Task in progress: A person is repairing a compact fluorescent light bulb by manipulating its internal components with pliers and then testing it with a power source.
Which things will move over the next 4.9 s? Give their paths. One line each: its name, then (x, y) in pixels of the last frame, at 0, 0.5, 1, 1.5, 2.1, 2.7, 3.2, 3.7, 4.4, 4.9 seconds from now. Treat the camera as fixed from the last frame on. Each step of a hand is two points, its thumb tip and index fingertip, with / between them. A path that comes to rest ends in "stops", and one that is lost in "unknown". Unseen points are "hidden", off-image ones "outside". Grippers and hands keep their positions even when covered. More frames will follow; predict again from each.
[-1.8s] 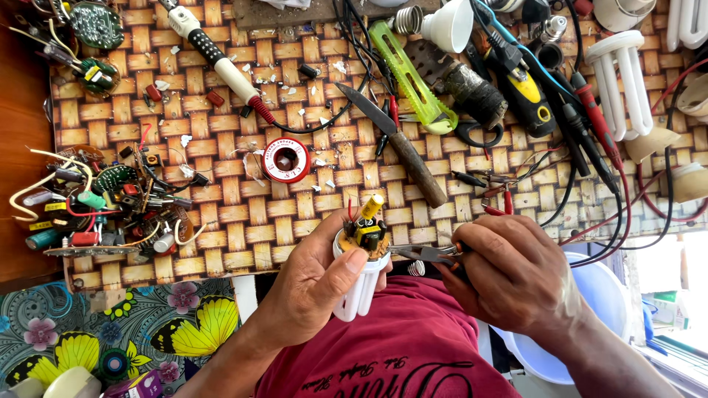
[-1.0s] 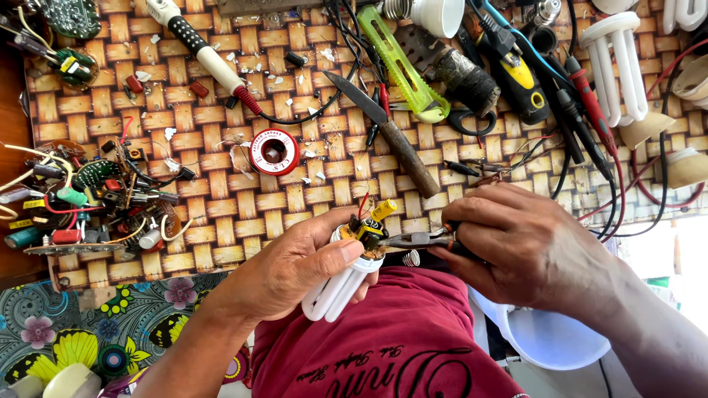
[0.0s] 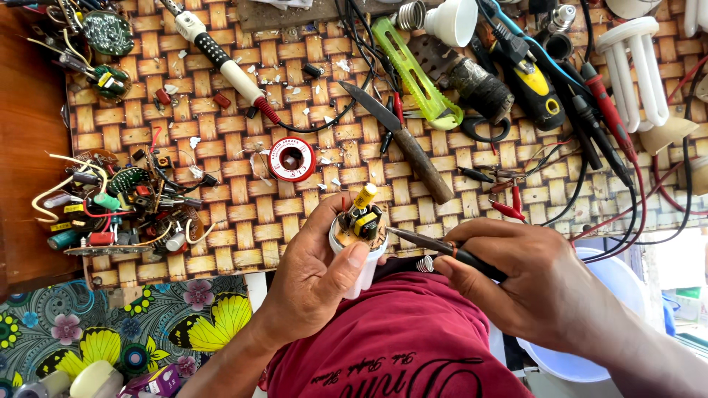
compact fluorescent bulb with exposed circuit board: (358, 243) (365, 255) (365, 257) (365, 257) (368, 258) (363, 247) (364, 250) (365, 251) (351, 237) (357, 195)
needle-nose pliers with dark handles: (445, 249) (436, 253) (433, 255) (435, 255) (437, 261) (437, 261) (438, 263) (440, 261) (481, 218) (421, 154)
left hand: (361, 249)/(362, 196) (359, 255)/(375, 207) (361, 255)/(381, 210) (365, 255)/(385, 221) (369, 258)/(390, 223) (375, 262)/(369, 209) (377, 269)/(372, 215) (369, 263)/(385, 214) (350, 239)/(367, 192) (377, 224)/(353, 149)
right hand: (444, 268)/(460, 272) (442, 269)/(455, 267) (439, 270)/(455, 266) (439, 270)/(457, 266) (443, 275)/(467, 274) (442, 275)/(467, 277) (448, 279)/(462, 281) (445, 275)/(470, 287) (473, 243)/(488, 243) (400, 174)/(424, 165)

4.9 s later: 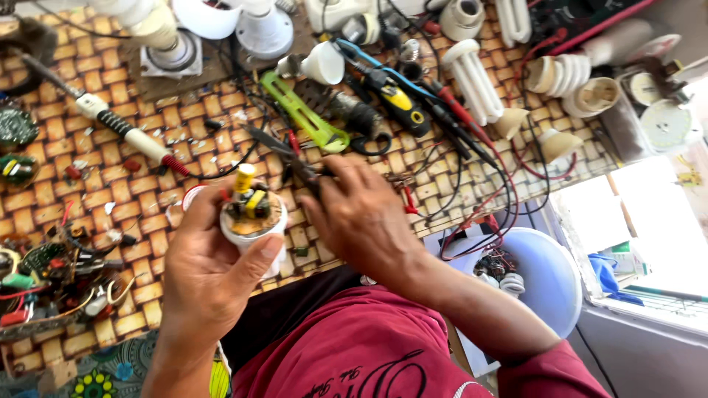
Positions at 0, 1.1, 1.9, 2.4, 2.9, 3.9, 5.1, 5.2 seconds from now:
compact fluorescent bulb with exposed circuit board: (254, 221) (325, 160) (335, 166) (343, 165) (345, 169) (346, 168) (360, 164) (360, 163)
needle-nose pliers with dark handles: (310, 177) hidden (288, 118) stops
red alligator clip: (410, 209) (410, 188) (393, 175) (398, 182) (399, 177) (400, 174) hidden hidden
red alligator clip: (408, 197) (430, 189) (411, 169) (415, 170) (412, 172) (415, 178) (405, 172) (406, 171)
left hand: (276, 242)/(245, 184) (346, 170)/(323, 125) (367, 185)/(342, 137) (367, 171)/(344, 135) (365, 176)/(349, 139) (379, 187)/(358, 139) (374, 172)/(362, 137) (373, 172)/(362, 136)
right hand: (298, 197)/(320, 185) (419, 193)/(411, 170) (392, 162)/(398, 151) (405, 156)/(398, 159) (411, 147)/(400, 151) (405, 164)/(422, 160) (405, 173)/(416, 165) (405, 171)/(418, 162)

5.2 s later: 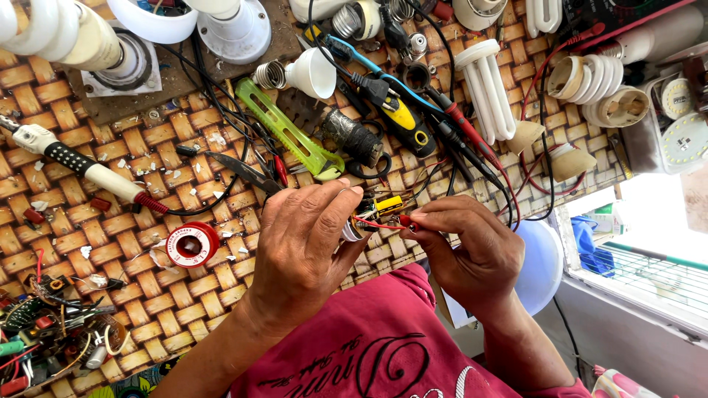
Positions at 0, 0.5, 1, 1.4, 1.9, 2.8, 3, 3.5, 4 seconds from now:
compact fluorescent bulb with exposed circuit board: (356, 221) (354, 220) (355, 219) (355, 219) (354, 219) (342, 193) (339, 178) (336, 170) (326, 170)
red alligator clip: hidden hidden hidden hidden hidden (399, 183) (396, 166) (392, 167) (388, 159)
red alligator clip: (406, 221) (404, 220) (404, 219) (403, 219) (402, 219) (407, 190) (407, 174) (402, 176) (398, 168)
black power plug with cord: (376, 90) (376, 90) (376, 90) (376, 90) (376, 90) (376, 90) (374, 89) outside outside
left hand: (370, 226)/(359, 193) (372, 225)/(355, 190) (371, 225)/(356, 190) (369, 225)/(355, 191) (370, 226)/(355, 190) (382, 216)/(343, 157) (376, 195)/(341, 143) (367, 183)/(324, 128) (358, 183)/(322, 136)
right hand: (405, 228)/(420, 221) (402, 232)/(419, 225) (404, 229)/(419, 222) (402, 229)/(419, 224) (395, 233)/(417, 224) (423, 55)/(420, 40) (367, 77)/(374, 68) outside outside

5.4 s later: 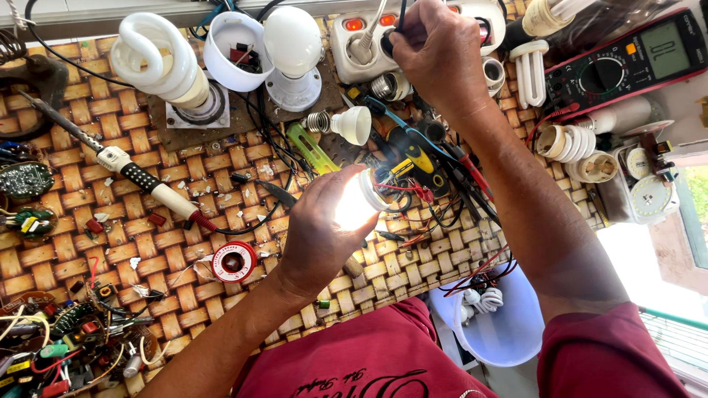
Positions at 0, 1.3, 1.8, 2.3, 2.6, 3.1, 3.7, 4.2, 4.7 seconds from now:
compact fluorescent bulb with exposed circuit board: (358, 197) (354, 188) (357, 196) (353, 217) (350, 219) (349, 215) (352, 203) stops
red alligator clip: (420, 190) (407, 162) (414, 166) (415, 176) (408, 179) (410, 175) (408, 165) stops
red alligator clip: (426, 197) (411, 170) (416, 175) (413, 185) (405, 186) (407, 183) (405, 172) stops
left hand: (374, 211)/(361, 168) (375, 215)/(366, 167) (367, 209)/(376, 176) (358, 197)/(376, 201) (362, 196)/(373, 208) (361, 194)/(377, 201) (360, 184)/(374, 197) stops

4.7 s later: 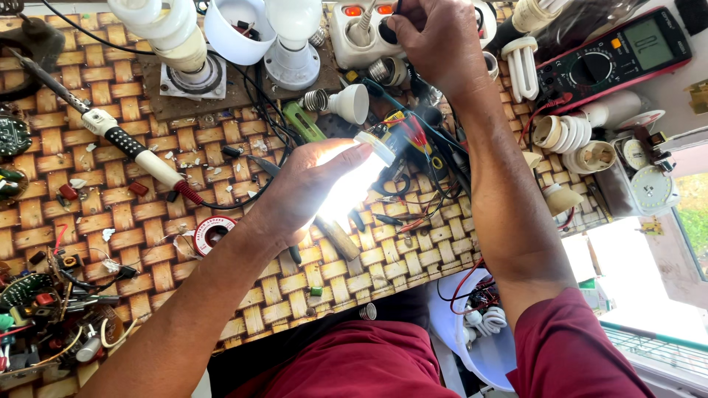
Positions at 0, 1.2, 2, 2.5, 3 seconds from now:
left hand: (369, 146)/(379, 166) (369, 159)/(383, 158) (367, 156)/(380, 166) (362, 156)/(375, 168) (372, 169)/(383, 168)
right hand: (388, 22)/(388, 18) (387, 19)/(390, 21) (388, 23)/(394, 24) (389, 21)/(398, 25) (388, 21)/(406, 27)

